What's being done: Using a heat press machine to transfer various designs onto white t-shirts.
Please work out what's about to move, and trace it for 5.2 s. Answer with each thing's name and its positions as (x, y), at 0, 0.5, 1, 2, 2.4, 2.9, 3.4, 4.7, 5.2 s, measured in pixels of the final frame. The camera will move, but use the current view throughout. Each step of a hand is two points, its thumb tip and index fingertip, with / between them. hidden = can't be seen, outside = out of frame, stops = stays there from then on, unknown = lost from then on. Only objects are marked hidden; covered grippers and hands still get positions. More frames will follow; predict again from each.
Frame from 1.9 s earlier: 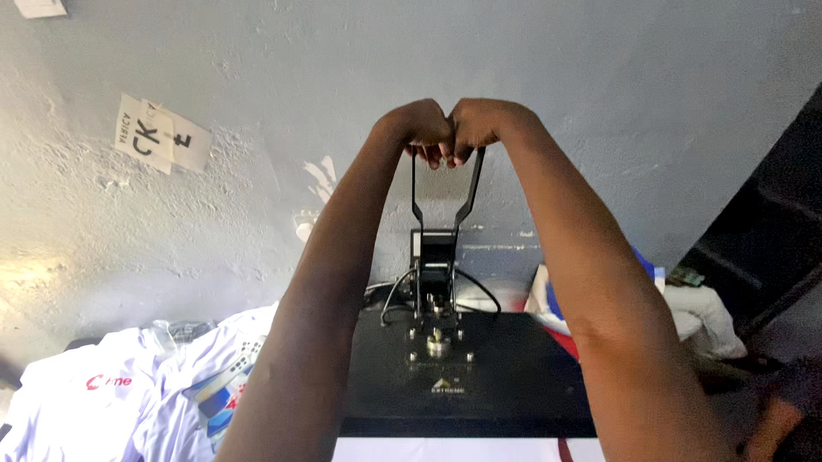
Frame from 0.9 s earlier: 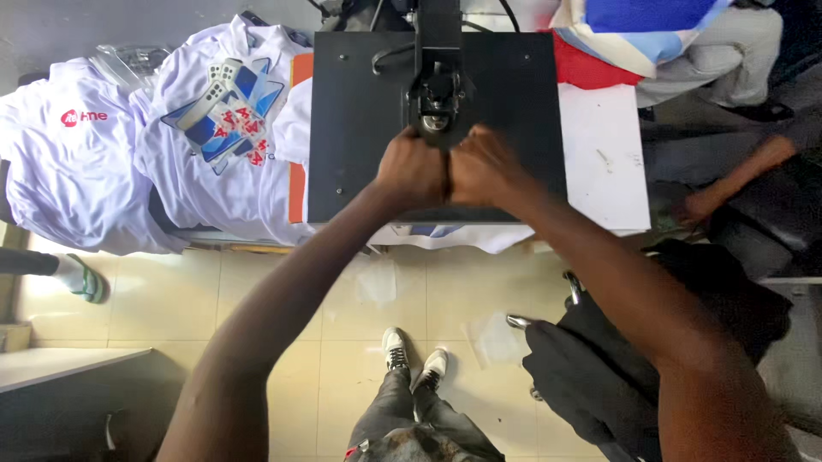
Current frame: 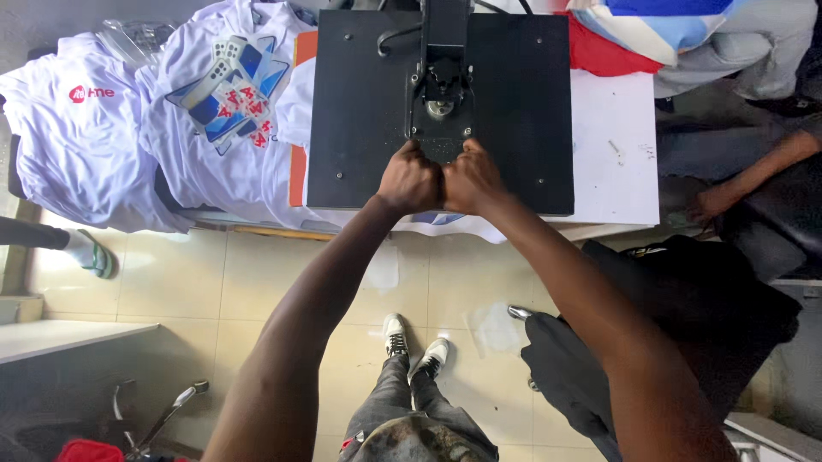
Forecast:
left hand: (440, 178)/(429, 179) (439, 181)/(429, 182) (437, 181)/(429, 181) (439, 181)/(432, 177) (443, 179)/(444, 127) (440, 88)/(416, 109) (442, 64)/(425, 104) (455, 59)/(426, 97) (424, 51)/(428, 100)
right hand: (444, 191)/(451, 185) (443, 191)/(449, 184) (445, 192)/(451, 185) (443, 191)/(449, 184) (432, 180)/(433, 160) (443, 85)/(459, 106) (448, 65)/(453, 116) (448, 64)/(457, 106) (444, 56)/(450, 100)

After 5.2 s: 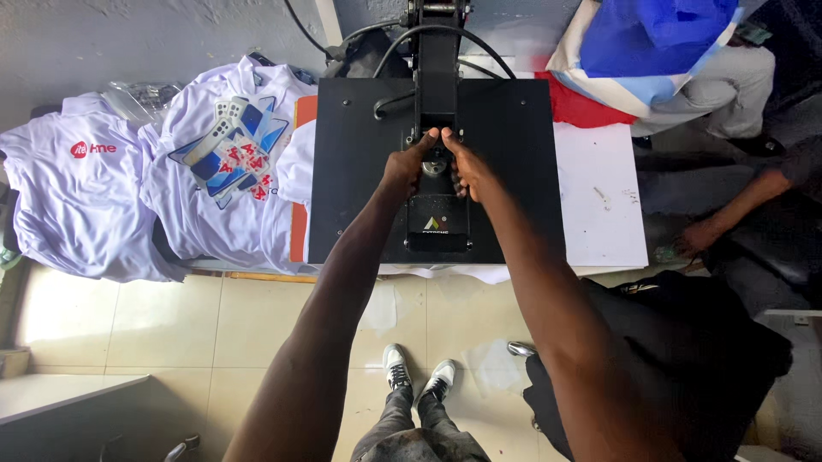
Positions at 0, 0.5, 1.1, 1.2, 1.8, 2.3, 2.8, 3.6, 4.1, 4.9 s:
black heat press top plate with lever handle: (435, 167) (435, 167) (434, 172) (435, 159) (438, 102) (437, 93) (444, 107) hidden hidden hidden
white t-shirt with SUPER 26 Ultra print: (437, 271) (437, 271) (437, 271) (437, 271) (437, 271) (437, 271) (437, 271) (423, 246) (420, 262) (412, 222)
left hand: (415, 120)/(421, 159) (426, 162)/(419, 155) (452, 156)/(435, 187) (455, 91)/(439, 121) outside outside (424, 256)/(428, 236) (327, 333)/(327, 334) (338, 297)/(331, 287) (387, 243)/(369, 244)
right hand: (434, 124)/(442, 158) (443, 130)/(450, 155) (421, 209)/(449, 185) (438, 122)/(465, 114) outside outside (441, 246)/(436, 237) (506, 338)/(512, 334) (511, 304)/(515, 289) (434, 235)/(420, 220)

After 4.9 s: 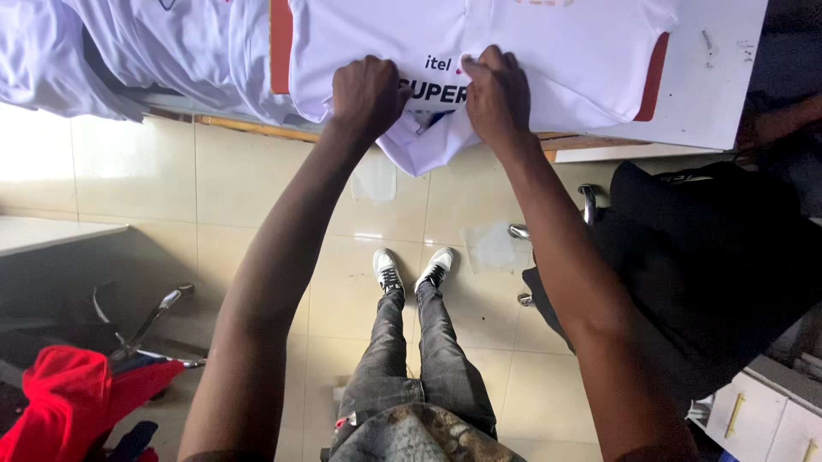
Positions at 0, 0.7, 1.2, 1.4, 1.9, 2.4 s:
white t-shirt with SUPER 26 Ultra print: (450, 58) (450, 72) (455, 81) (456, 81) (457, 77) (451, 84)
left hand: (409, 89)/(384, 88) (422, 81)/(381, 59) (426, 72)/(388, 54) (428, 71)/(384, 61) (428, 71)/(384, 55) (426, 70)/(389, 55)
right hand: (479, 82)/(462, 56) (479, 91)/(463, 76) (494, 86)/(479, 65) (467, 90)/(462, 78) (472, 90)/(459, 79) (492, 85)/(475, 66)

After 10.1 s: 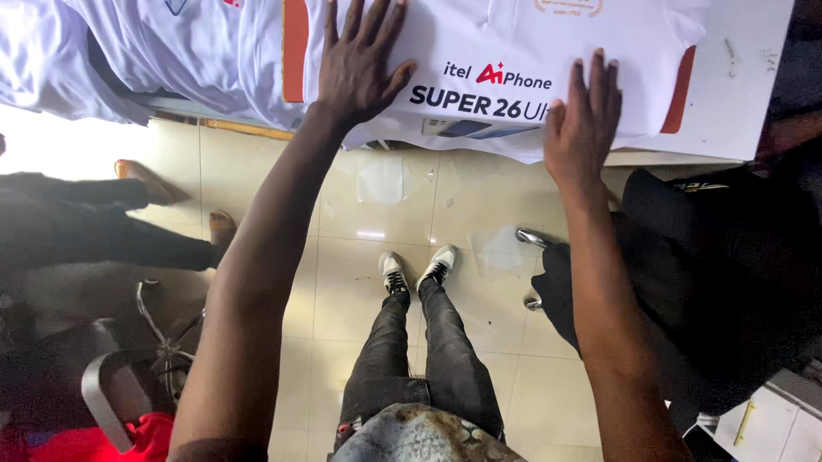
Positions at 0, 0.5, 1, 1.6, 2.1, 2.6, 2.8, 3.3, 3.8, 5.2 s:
white t-shirt with SUPER 26 Ultra print: (488, 71) (494, 71) (498, 144) stops
left hand: (414, 59)/(398, 0) (419, 78)/(404, 17) unknown
right hand: (560, 104)/(577, 63) (523, 112)/(551, 87) unknown

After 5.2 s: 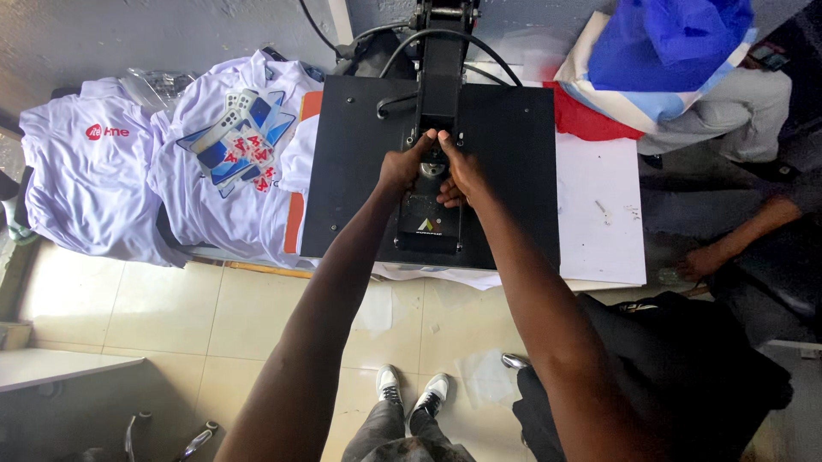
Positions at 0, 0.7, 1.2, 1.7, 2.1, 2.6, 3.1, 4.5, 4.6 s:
black heat press top plate with lever handle: (433, 171) (435, 170) (434, 169) (432, 159) (433, 105) (443, 91) (449, 90) hidden hidden
white t-shirt with SUPER 26 Ultra print: (434, 273) (434, 273) (434, 273) (434, 273) (434, 273) (434, 273) (434, 273) (461, 236) (464, 241)
left hand: (435, 130)/(422, 166) (444, 127)/(419, 157) (427, 139)/(421, 150) (459, 49)/(469, 41) outside outside outside (397, 259)/(378, 235) (407, 257)/(393, 239)
right hand: (438, 133)/(443, 173) (441, 131)/(448, 166) (444, 124)/(457, 148) (449, 77)/(483, 100) outside outside outside (426, 278)/(427, 271) (428, 298)/(428, 295)

